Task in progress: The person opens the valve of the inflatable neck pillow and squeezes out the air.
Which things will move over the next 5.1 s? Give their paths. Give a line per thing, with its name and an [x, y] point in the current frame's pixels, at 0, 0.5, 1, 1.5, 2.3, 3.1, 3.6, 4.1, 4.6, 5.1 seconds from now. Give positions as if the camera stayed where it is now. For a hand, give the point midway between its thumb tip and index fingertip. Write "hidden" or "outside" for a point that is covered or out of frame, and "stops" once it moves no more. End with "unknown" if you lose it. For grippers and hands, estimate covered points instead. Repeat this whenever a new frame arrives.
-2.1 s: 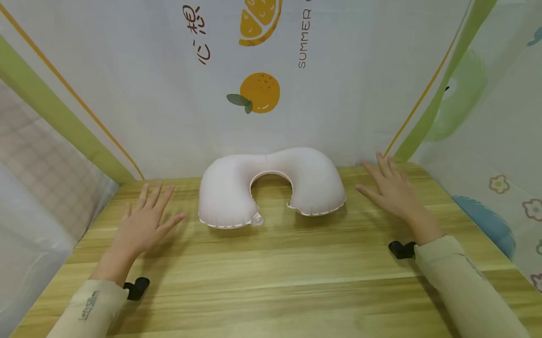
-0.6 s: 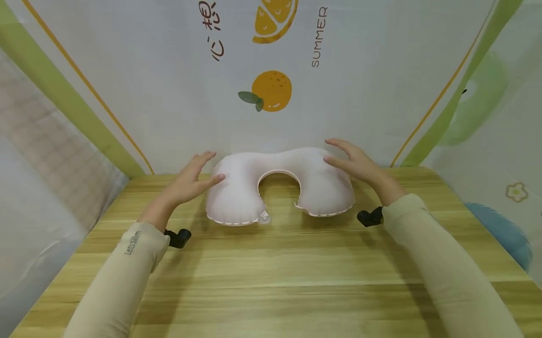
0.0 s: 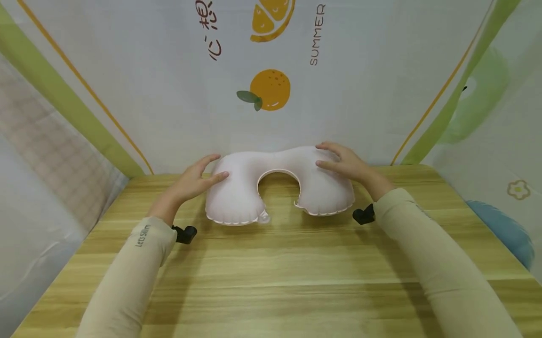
pale pink inflatable neck pillow: [278, 161] [278, 161] [279, 162] [281, 162] [285, 163] [288, 168] [287, 169] [289, 174] [292, 177] [295, 183]
right hand: [313, 154] [312, 157] [312, 156] [315, 156] [317, 159] [323, 163] [325, 167] [328, 170] [334, 176] [340, 184]

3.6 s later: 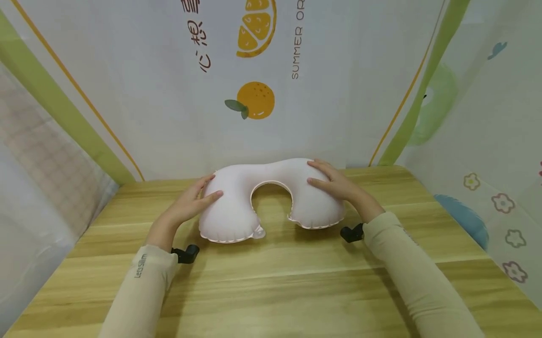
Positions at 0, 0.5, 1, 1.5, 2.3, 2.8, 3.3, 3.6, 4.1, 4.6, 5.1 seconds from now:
pale pink inflatable neck pillow: [270, 173] [271, 177] [274, 180] [275, 185] [278, 190] [281, 194] [283, 197] stops
left hand: [213, 182] [212, 187] [213, 192] [213, 198] [214, 206] [215, 211] unknown
right hand: [305, 171] [308, 175] [312, 180] [316, 187] [322, 196] [326, 201] [330, 203] [332, 205] [332, 205] [336, 204] [337, 198]

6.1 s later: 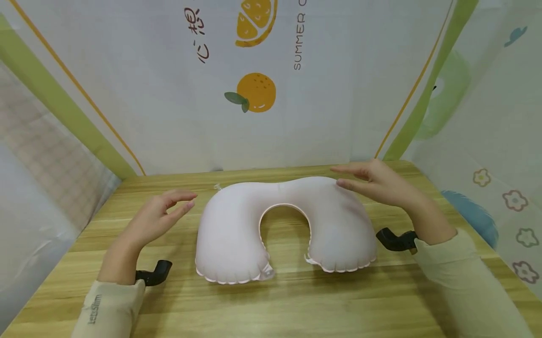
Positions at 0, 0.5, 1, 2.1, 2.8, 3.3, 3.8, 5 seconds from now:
left hand: [191, 202] [199, 191] [215, 186] [218, 186] [216, 187] [213, 188] [213, 188] [223, 194]
right hand: [330, 178] [307, 166] [276, 167] [238, 181] [227, 191] [224, 199] [223, 201] [233, 205]

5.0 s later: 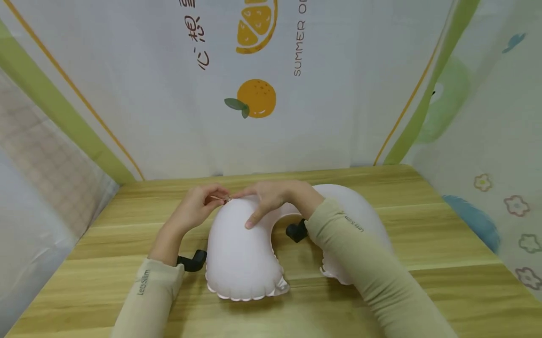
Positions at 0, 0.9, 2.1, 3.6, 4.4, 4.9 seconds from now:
left hand: [223, 199] [220, 203] [218, 205] [224, 221] stops
right hand: [234, 211] [233, 214] [235, 213] [239, 217] [238, 220] [239, 221]

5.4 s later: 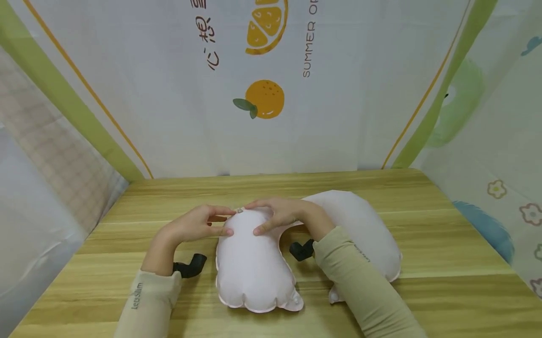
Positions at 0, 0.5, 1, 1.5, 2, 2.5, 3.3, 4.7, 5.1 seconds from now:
left hand: [230, 224] [227, 234] [235, 232] stops

